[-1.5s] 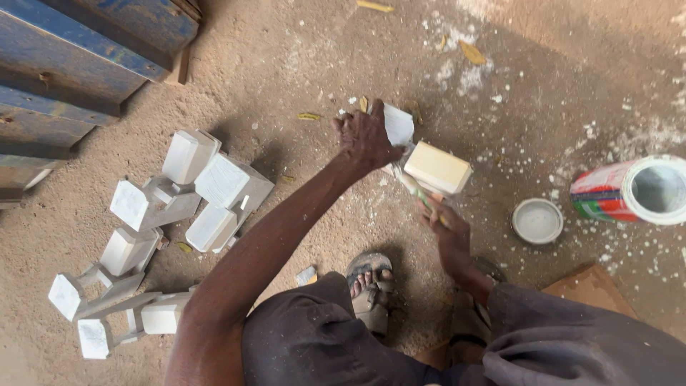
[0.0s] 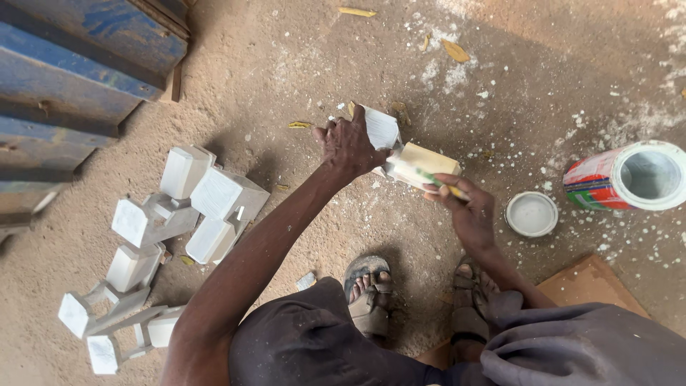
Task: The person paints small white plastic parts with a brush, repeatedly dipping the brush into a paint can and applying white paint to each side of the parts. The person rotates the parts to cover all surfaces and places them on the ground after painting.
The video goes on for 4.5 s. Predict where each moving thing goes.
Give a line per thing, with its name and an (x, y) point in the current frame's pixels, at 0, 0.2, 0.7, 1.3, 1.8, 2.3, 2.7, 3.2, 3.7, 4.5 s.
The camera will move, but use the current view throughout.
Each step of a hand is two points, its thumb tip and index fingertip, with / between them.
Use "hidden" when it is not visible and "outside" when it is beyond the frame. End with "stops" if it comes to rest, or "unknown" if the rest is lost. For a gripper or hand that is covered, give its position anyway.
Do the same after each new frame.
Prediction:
paintbrush with green and yellow handle: (427, 177) (427, 156) (434, 138) (408, 153) (404, 167) (405, 156) (404, 166) (405, 158) (445, 158) (472, 206)
left hand: (388, 158)/(359, 112) (390, 161)/(363, 118) (398, 156)/(368, 114) (390, 155)/(358, 104) (387, 154)/(355, 107) (383, 157)/(352, 111) (382, 154)/(352, 114) (385, 151)/(355, 112) (382, 146)/(348, 103) (350, 136)/(394, 141)
right hand: (440, 186)/(434, 177) (440, 171)/(434, 159) (446, 149)/(437, 139) (423, 176)/(411, 162) (418, 182)/(410, 172) (421, 178)/(410, 167) (422, 173)/(407, 171) (426, 167)/(411, 163) (460, 170)/(456, 163) (500, 211)/(492, 204)

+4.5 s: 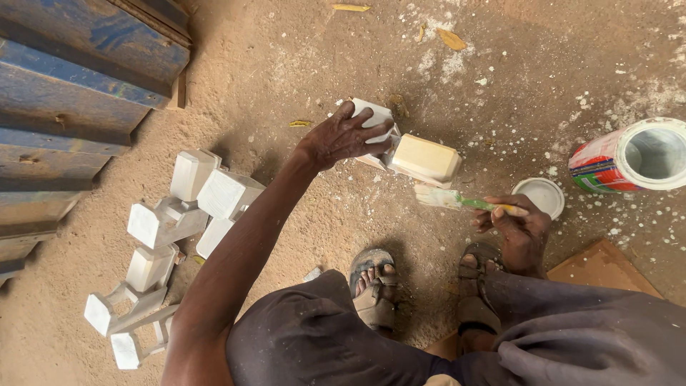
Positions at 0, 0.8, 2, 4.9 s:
paintbrush with green and yellow handle: (469, 203) (464, 195) (511, 200) outside
left hand: (347, 137)/(390, 141) (358, 162)/(331, 134) (360, 144)/(347, 142) unknown
right hand: (498, 207)/(490, 201) (490, 210)/(486, 204) (534, 215)/(536, 208) outside

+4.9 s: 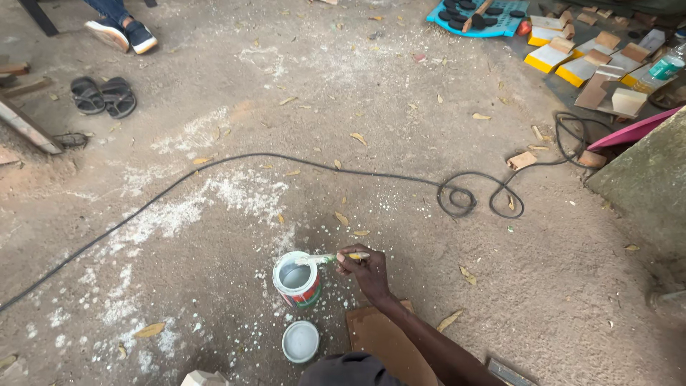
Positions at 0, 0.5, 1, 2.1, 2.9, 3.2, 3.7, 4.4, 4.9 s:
paintbrush with green and yellow handle: (328, 258) (324, 258) (328, 252) (303, 272) (301, 272) (301, 270) (310, 251) (314, 247) (324, 237)
right hand: (341, 257)/(340, 254) (336, 257)/(335, 253) (344, 253)/(340, 253) (305, 275)/(301, 271) (301, 279)/(302, 275) (301, 271)/(300, 269) (311, 249)/(316, 246) (312, 239)/(320, 240) (325, 234)/(331, 237)

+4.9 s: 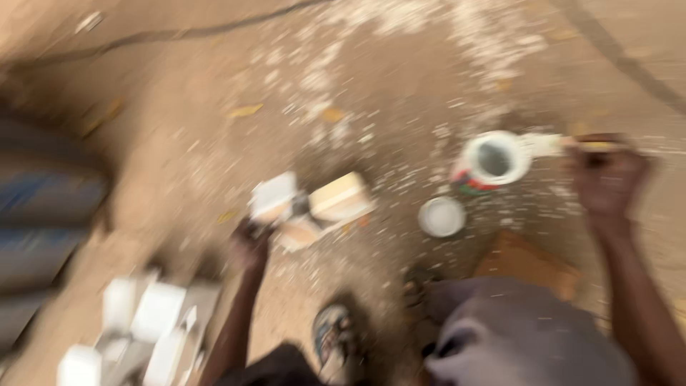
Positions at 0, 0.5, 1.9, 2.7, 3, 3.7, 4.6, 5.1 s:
paintbrush with green and yellow handle: (564, 145) (354, 191) (311, 198) (305, 197) (304, 208) (308, 204) (325, 205) (297, 202)
right hand: (570, 143)/(573, 150) (367, 186)/(366, 187) (316, 197)/(318, 196) (308, 197)/(312, 197) (307, 207)/(314, 208) (319, 203)/(321, 204) (337, 202)/(336, 197) (301, 204)/(301, 199)

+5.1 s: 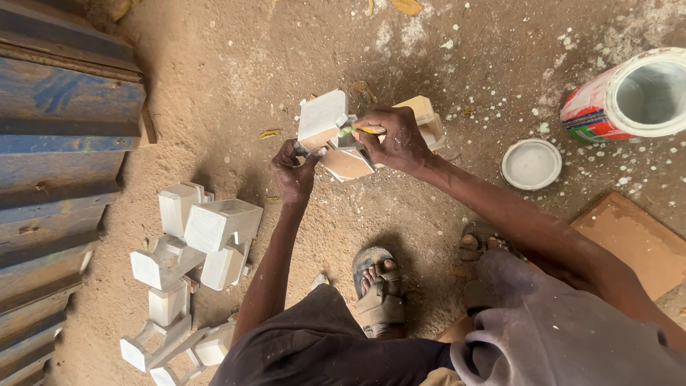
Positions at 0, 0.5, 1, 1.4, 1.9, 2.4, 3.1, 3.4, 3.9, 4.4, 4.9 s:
paintbrush with green and yellow handle: (352, 130) (348, 136) (361, 136) (364, 126) (358, 119) (358, 123) hidden hidden hidden (362, 123) (365, 120)
right hand: (355, 134)/(356, 127) (352, 137)/(349, 130) (366, 137)/(366, 137) (375, 127)/(380, 127) (368, 110)/(372, 109) (366, 117)/(367, 117) (367, 131)/(363, 128) (365, 120)/(363, 126) (360, 126)/(371, 134) (368, 132)/(380, 132) (379, 120)/(388, 122)

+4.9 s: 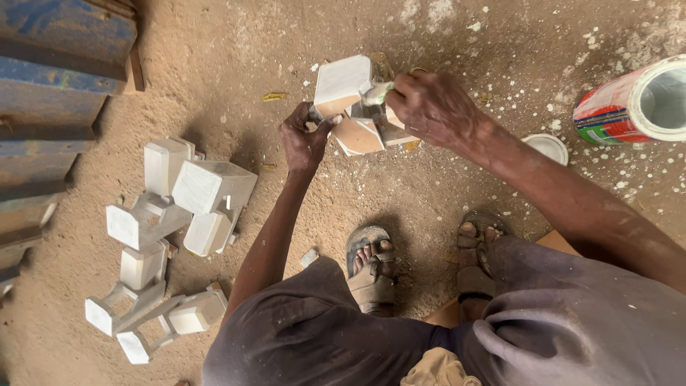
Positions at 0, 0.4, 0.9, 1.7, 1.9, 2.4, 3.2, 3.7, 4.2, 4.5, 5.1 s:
paintbrush with green and yellow handle: (384, 91) (383, 98) (381, 119) (497, 187) (503, 194) (521, 202) (512, 200) (426, 184) (420, 183) (407, 185) (441, 166)
white and cream angular part: (369, 107) (372, 108) (373, 109) (385, 133) (385, 133) (386, 134) (367, 119) (373, 117) (377, 115) (377, 114) (385, 112)
left hand: (338, 120)/(326, 117) (338, 120)/(325, 115) (336, 121)/(324, 116) (344, 161)/(328, 150) (331, 160)/(305, 131) (324, 136)/(375, 140) (348, 168)/(354, 98) (369, 153)/(349, 91) (373, 146)/(353, 79) (374, 145)/(352, 82) (387, 135)/(361, 75)
right hand: (399, 93)/(407, 97) (408, 109)/(402, 105) (407, 127)/(395, 119) (517, 202)/(522, 196) (522, 214)/(529, 205) (544, 215)/(553, 203) (538, 232)/(543, 210) (447, 195)/(446, 189) (441, 205)/(439, 195) (425, 208)/(423, 194) (455, 194)/(450, 183)

